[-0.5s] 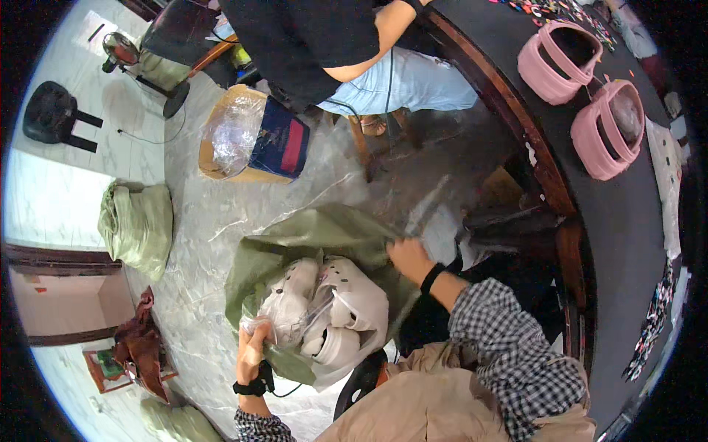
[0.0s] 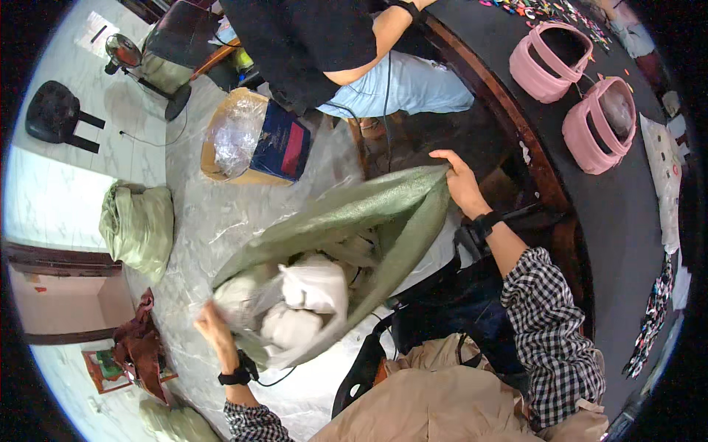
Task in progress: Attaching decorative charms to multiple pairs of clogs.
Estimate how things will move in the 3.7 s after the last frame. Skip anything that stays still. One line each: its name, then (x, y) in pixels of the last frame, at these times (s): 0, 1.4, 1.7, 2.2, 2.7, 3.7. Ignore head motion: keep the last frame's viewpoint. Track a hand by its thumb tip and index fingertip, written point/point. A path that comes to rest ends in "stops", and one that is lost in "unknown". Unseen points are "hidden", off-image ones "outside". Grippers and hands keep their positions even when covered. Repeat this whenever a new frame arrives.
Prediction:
green woven sack of white clogs: (330, 265) (300, 265) hidden hidden hidden hidden
pale green woven sack of decorated clogs: hidden outside outside outside (463, 430) (473, 436)
left hand: (207, 301)/(215, 313) (359, 270)/(371, 254) (370, 253)/(384, 238) (456, 262)/(451, 246) (502, 324)/(505, 312) (512, 355)/(515, 346)
right hand: (448, 172)/(432, 156) (429, 307)/(420, 291) (577, 343)/(580, 319) outside outside/(433, 440) outside

